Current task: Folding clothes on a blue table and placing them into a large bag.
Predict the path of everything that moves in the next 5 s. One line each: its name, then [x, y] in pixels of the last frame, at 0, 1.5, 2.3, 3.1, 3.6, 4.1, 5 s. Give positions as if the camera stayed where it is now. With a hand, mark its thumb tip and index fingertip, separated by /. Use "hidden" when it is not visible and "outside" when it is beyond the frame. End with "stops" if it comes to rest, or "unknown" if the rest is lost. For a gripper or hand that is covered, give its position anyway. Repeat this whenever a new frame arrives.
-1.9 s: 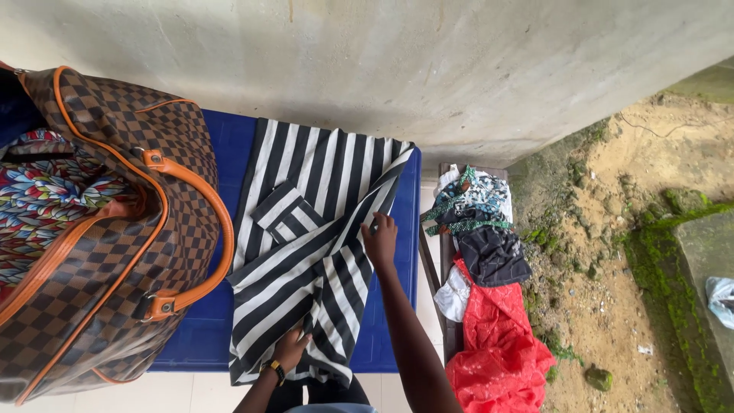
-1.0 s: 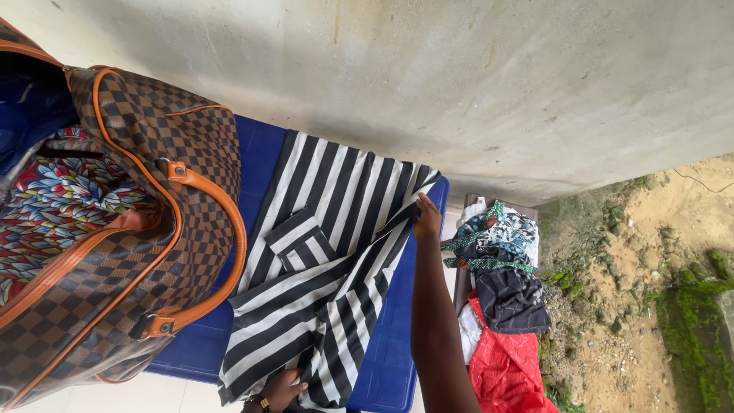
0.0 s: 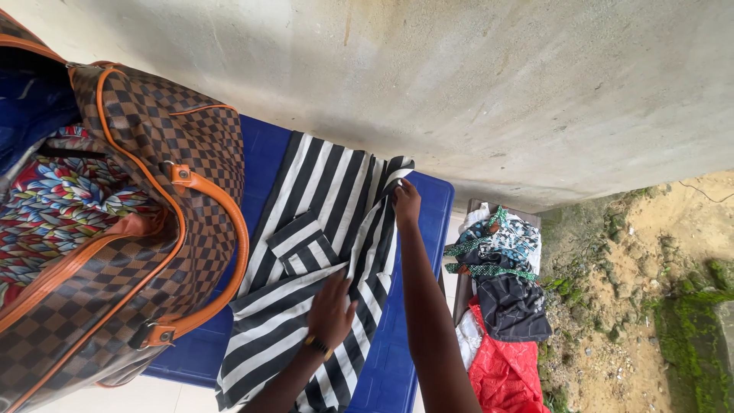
black-and-white striped shirt: [315, 264] [330, 255] [336, 252] [334, 258] [333, 269] [329, 278] [323, 277]
left hand: [355, 302]/[349, 276] [384, 190]/[379, 177] [386, 160]/[382, 156] [380, 205]/[370, 193] [350, 339]/[350, 307] [346, 343]/[329, 330] [335, 330]/[326, 335]
right hand: [397, 188]/[399, 178] [386, 227]/[405, 207] [391, 243]/[399, 248] [388, 275]/[398, 278] [363, 333]/[373, 327] [354, 363]/[363, 349] [353, 379]/[359, 372]

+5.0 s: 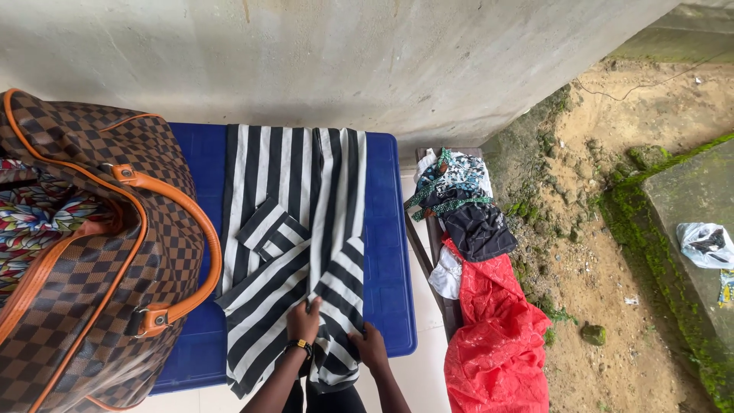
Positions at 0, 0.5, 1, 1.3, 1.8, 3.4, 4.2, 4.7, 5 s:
black-and-white striped shirt: [294, 255] [298, 251] [299, 251] [301, 246] [313, 255] [330, 251] [325, 246] [326, 255] [324, 261]
left hand: [320, 297]/[314, 306] [269, 341]/[243, 327] [255, 345]/[242, 333] [273, 347]/[268, 325] [314, 355]/[312, 321] unknown
right hand: [349, 333]/[353, 326] [328, 310]/[333, 286] [247, 233]/[220, 222] [243, 218]/[226, 220] [286, 170]/[288, 172] [331, 123]/[328, 128] [318, 128]/[329, 106] [282, 205]/[288, 173] [280, 254]/[287, 222]

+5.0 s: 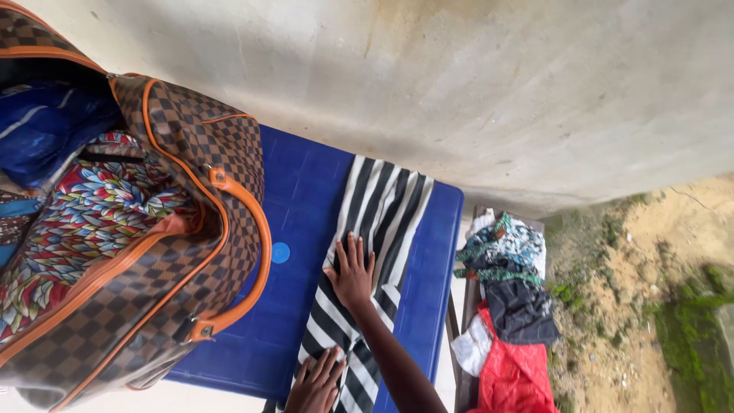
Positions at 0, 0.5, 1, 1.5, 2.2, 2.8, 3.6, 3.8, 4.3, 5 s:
black-and-white striped shirt: [360, 287] [361, 294] [365, 294] [366, 296] [364, 296] [364, 312] [374, 292] [376, 278] stops
left hand: [338, 391]/[343, 364] [333, 291]/[321, 278] [324, 333]/[307, 338] outside/[307, 398] outside/[296, 403] outside [313, 370]/[317, 356] [313, 339]/[321, 334] [327, 322]/[336, 324] [335, 313]/[323, 305]
right hand: [322, 268]/[339, 239] [398, 287]/[409, 288] [383, 344]/[393, 348] [363, 410]/[369, 393] outside outside [383, 410]/[386, 383] [384, 379]/[381, 357] [396, 338]/[380, 334] [398, 334]/[407, 333]

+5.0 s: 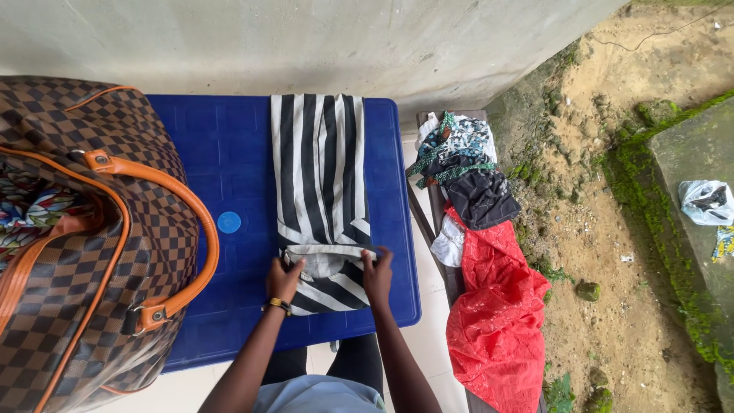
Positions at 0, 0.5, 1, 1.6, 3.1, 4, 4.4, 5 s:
black-and-white striped shirt: [321, 209] [319, 205] [322, 207] [320, 215] [323, 236] [322, 188] [323, 189] [320, 221]
left hand: [300, 258]/[288, 256] [322, 279]/[314, 250] [308, 285]/[281, 267] [302, 302]/[287, 311] [306, 346]/[314, 318] [304, 245]/[300, 252] [298, 250]/[291, 267] [296, 292]/[286, 305]
right hand: [362, 251]/[372, 248] [320, 276]/[332, 247] [348, 276]/[368, 252] [364, 294]/[374, 295] [386, 324]/[368, 306] [363, 238]/[371, 246] [363, 242]/[372, 250] [362, 283]/[372, 284]

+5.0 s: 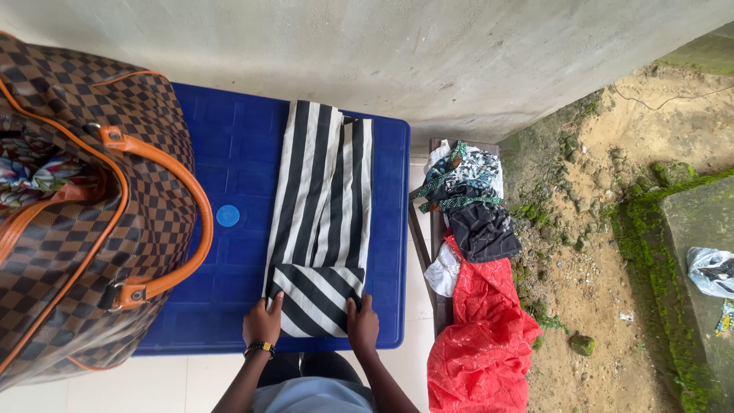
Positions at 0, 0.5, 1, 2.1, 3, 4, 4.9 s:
black-and-white striped shirt: [321, 227] [320, 230] [322, 230] [324, 220] [326, 211] stops
left hand: [283, 292]/[271, 304] [312, 309]/[304, 278] [274, 343]/[299, 304] [286, 289]/[279, 258] [290, 248]/[284, 244] [287, 253]/[266, 234] [269, 263]/[287, 246]
right hand: [350, 297]/[360, 300] [318, 311]/[337, 280] [338, 355]/[339, 306] [360, 280]/[369, 262] [350, 259]/[371, 233] [345, 264]/[369, 247] [348, 288]/[353, 260]

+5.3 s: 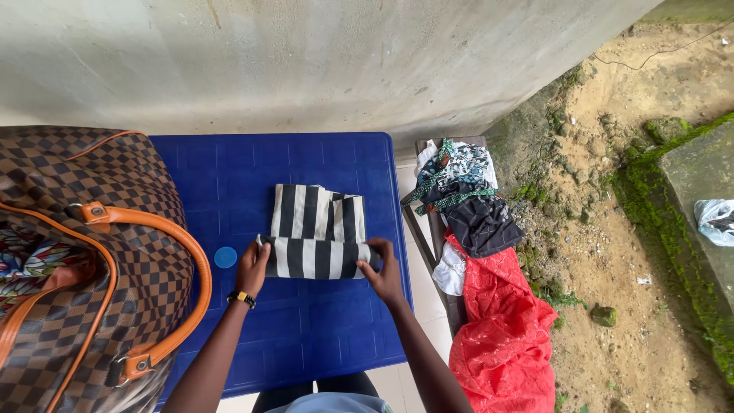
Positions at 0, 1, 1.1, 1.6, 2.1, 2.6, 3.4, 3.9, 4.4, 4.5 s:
black-and-white striped shirt: [318, 235] [320, 223] [320, 222] [322, 229] [318, 262] [304, 260] outside outside outside outside
left hand: [268, 246]/[267, 257] [283, 210]/[274, 210] [285, 209]/[276, 212] [284, 223]/[271, 242] [273, 259]/[274, 285] [251, 309]/[248, 299] outside outside outside outside
right hand: [355, 263]/[371, 241] [354, 206]/[363, 205] [354, 206]/[364, 205] [355, 213]/[369, 219] [347, 238]/[360, 245] [359, 220]/[354, 220] outside [1, 188]/[23, 165] [8, 161]/[9, 132] [44, 167]/[51, 135]

